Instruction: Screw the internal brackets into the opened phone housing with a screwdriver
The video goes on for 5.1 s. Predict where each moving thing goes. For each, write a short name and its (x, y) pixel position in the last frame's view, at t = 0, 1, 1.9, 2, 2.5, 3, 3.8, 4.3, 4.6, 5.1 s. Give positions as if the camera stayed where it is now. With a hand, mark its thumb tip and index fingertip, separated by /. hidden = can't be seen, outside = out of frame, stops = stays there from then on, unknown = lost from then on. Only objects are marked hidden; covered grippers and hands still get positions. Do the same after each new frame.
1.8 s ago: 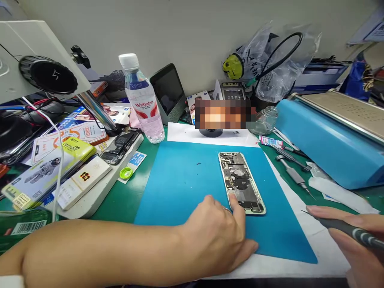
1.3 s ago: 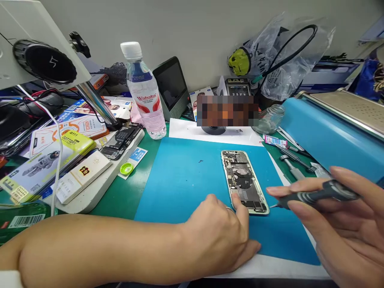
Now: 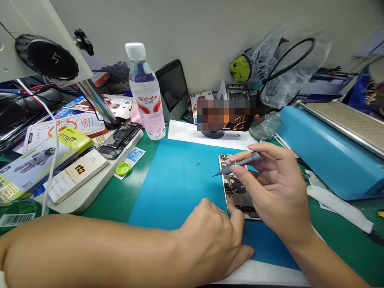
gray precision screwdriver: (240, 163) (309, 179) (291, 188) (291, 188) (291, 190) (292, 190) (297, 192) stops
left hand: (253, 252)/(232, 202) (248, 203)/(247, 207) (246, 204)/(260, 206) (246, 205)/(258, 207) (247, 203)/(255, 213) (247, 203)/(251, 216) (246, 200)/(240, 223) (251, 202)/(244, 225) (250, 201)/(245, 222) (249, 201)/(246, 219)
right hand: (230, 167)/(246, 150) (314, 172)/(333, 164) (295, 179)/(310, 166) (294, 179)/(309, 167) (291, 181)/(311, 168) (293, 181)/(312, 169) (297, 182)/(319, 172) (297, 183)/(322, 173) stops

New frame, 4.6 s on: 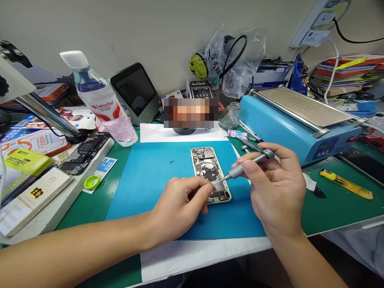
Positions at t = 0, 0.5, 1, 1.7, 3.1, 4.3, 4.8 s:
gray precision screwdriver: (245, 166) (246, 166) (244, 167) (245, 167) (243, 168) (252, 163) (241, 175)
left hand: (212, 184)/(211, 204) (211, 185)/(212, 201) (212, 187)/(212, 201) (212, 186)/(213, 200) (211, 188)/(214, 201) (218, 221)/(221, 219) (229, 233)/(213, 195)

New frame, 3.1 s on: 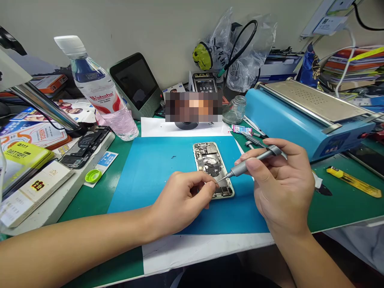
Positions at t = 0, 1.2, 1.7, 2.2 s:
gray precision screwdriver: (250, 163) (259, 159) (246, 171) (236, 181)
left hand: (215, 183)/(217, 197) (221, 217)/(224, 215) (232, 229)/(215, 191) (236, 240)/(211, 195)
right hand: (246, 157)/(267, 143) (256, 151)/(276, 139) unknown

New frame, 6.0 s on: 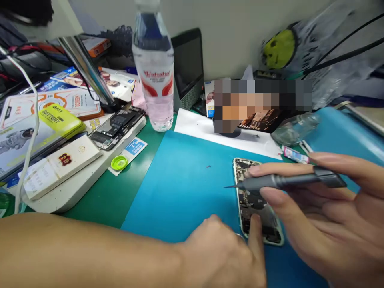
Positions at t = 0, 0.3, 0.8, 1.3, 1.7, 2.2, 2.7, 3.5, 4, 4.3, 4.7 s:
gray precision screwdriver: (285, 182) (342, 176) (337, 191) (321, 188) (340, 189) (364, 207) (382, 227) (379, 224) (383, 225) (378, 222) (377, 222)
left hand: outside/(250, 228) (276, 241)/(272, 234) (263, 193)/(262, 198) (267, 191)/(263, 207) (272, 192)/(262, 207) (282, 203)/(264, 203) (294, 214)/(269, 204) (282, 214)/(273, 206) (280, 213)/(277, 209) (278, 212)/(276, 209) (277, 212)/(274, 210)
right hand: (258, 186)/(286, 161) (335, 174)/(375, 155) (333, 189)/outside (323, 188)/(365, 168) (339, 187)/outside (345, 202)/outside (359, 220)/outside (351, 215)/outside (341, 212)/outside (344, 212)/outside (345, 213)/outside

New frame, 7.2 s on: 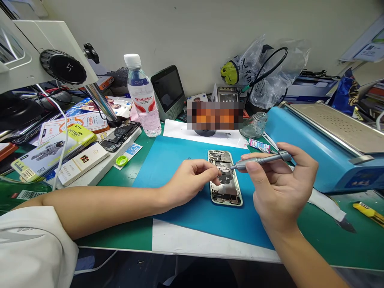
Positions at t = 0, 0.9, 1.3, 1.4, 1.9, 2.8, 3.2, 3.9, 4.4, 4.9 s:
gray precision screwdriver: (258, 162) (267, 161) (247, 164) (243, 166) (233, 169) (228, 169) (226, 171) (220, 171) stops
left hand: (223, 168)/(219, 179) (222, 184)/(223, 193) (231, 227)/(228, 194) (231, 228)/(225, 191) (230, 225)/(217, 188) (229, 223)/(217, 189) (229, 223)/(216, 192) (229, 223)/(216, 192) (229, 223)/(216, 194) (229, 224)/(216, 196)
right hand: (245, 162)/(277, 147) (252, 159)/(288, 146) (237, 167)/(262, 148) (234, 169)/(258, 149) (225, 176)/(240, 152) (222, 177)/(232, 153) (220, 178)/(229, 153) (230, 175)/(223, 154) (228, 176)/(220, 155) (230, 175)/(219, 155)

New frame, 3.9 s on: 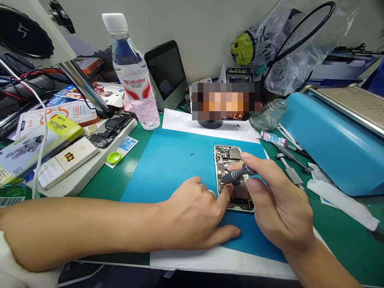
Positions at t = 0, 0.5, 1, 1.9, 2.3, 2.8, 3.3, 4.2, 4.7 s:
gray precision screwdriver: (234, 175) (234, 176) (236, 176) (236, 175) (238, 172) (247, 172) (257, 165) stops
left hand: (240, 234)/(224, 195) (241, 233)/(224, 197) (241, 234)/(224, 199) (240, 233)/(225, 199) (241, 234)/(225, 199) (241, 234)/(229, 189) (240, 234)/(230, 186) (243, 236)/(237, 202) outside/(226, 276)
right hand: (246, 180)/(242, 155) (243, 180)/(238, 156) (246, 179)/(236, 157) (244, 180)/(239, 157) (236, 179)/(246, 150) (242, 177)/(262, 147) (251, 168)/(276, 139) (252, 166)/(277, 137) (253, 166)/(278, 137)

